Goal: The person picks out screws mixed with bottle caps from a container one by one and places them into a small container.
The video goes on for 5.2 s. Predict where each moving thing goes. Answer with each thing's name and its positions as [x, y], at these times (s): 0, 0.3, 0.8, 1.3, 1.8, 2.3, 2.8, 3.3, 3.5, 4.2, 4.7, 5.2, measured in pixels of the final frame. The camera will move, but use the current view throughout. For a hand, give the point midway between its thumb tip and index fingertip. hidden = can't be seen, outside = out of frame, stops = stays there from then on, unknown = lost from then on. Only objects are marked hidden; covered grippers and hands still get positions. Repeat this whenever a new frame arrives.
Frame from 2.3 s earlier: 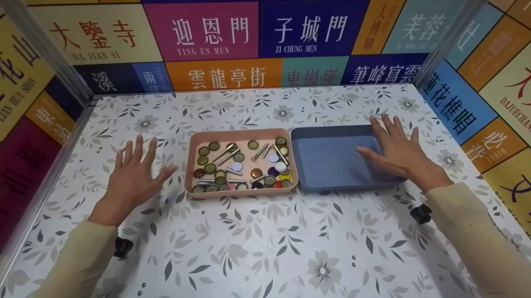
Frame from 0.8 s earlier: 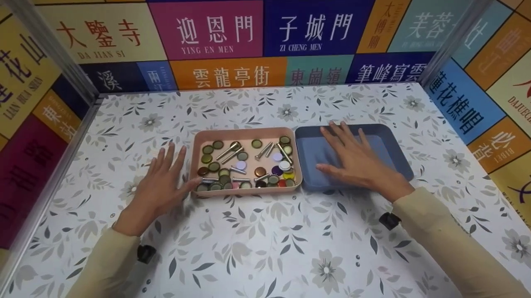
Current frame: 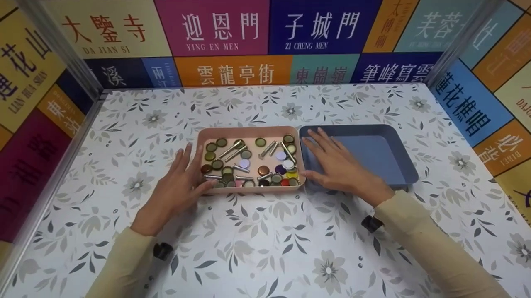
right hand: [306, 152] [299, 153] [290, 154] [279, 163] [273, 167] [269, 172] stops

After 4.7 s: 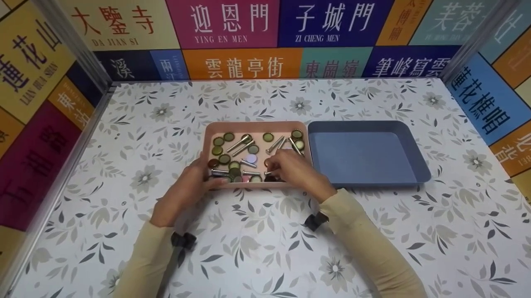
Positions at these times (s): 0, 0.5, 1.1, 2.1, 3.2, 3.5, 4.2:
short silver screw: [270, 172] [270, 170] [272, 165] [280, 157] [303, 139] [309, 135] [320, 130]
right hand: [276, 170] [274, 168] [277, 163] [286, 154] [309, 136] [315, 132] [326, 127]

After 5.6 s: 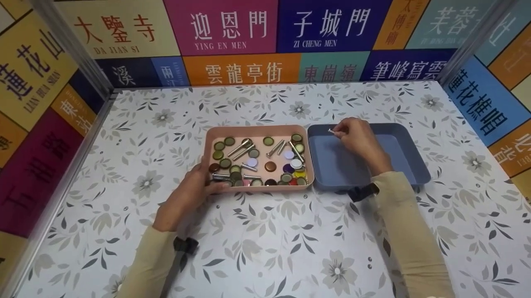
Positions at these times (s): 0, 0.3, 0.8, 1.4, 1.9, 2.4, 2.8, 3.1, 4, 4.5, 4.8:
short silver screw: [334, 132] [336, 133] [333, 134] [333, 139] [333, 141] [333, 144] [334, 145] [333, 143] hidden hidden hidden
right hand: [341, 129] [342, 130] [339, 131] [339, 135] [339, 136] [338, 139] [337, 140] [338, 139] [334, 132] [320, 128] [315, 127]

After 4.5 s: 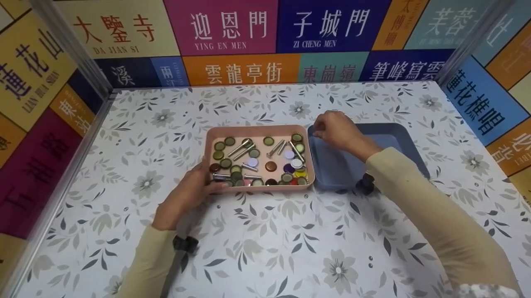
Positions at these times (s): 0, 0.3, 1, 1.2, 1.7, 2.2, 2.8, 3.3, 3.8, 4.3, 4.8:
long silver screw: [296, 151] [296, 151] [296, 151] [296, 151] [296, 151] hidden hidden hidden hidden hidden [289, 139]
right hand: [320, 128] [315, 127] [306, 140] [304, 142] [301, 145] [299, 149] [298, 144] stops

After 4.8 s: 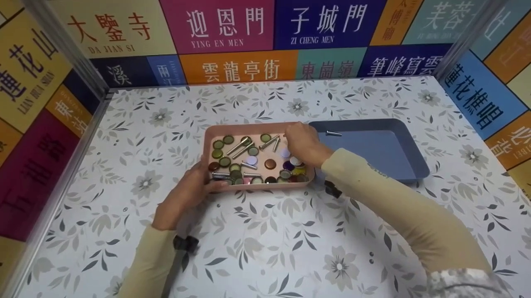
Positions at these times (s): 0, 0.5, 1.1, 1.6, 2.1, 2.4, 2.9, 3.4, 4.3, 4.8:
long silver screw: [288, 137] [287, 136] [290, 134] [296, 132] [309, 129] [314, 130] [319, 131] [323, 133] [327, 137] [328, 137]
right hand: [297, 138] [299, 136] [302, 136] [310, 128] [324, 124] [326, 126] [331, 128] [334, 129] [336, 133] [336, 134]

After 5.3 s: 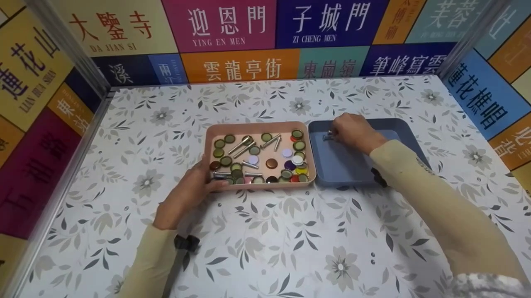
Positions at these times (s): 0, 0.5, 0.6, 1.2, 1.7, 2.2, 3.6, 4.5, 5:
right hand: [341, 133] [342, 132] [342, 132] [342, 133] [335, 133] [319, 127] [296, 127] [285, 133] [284, 134]

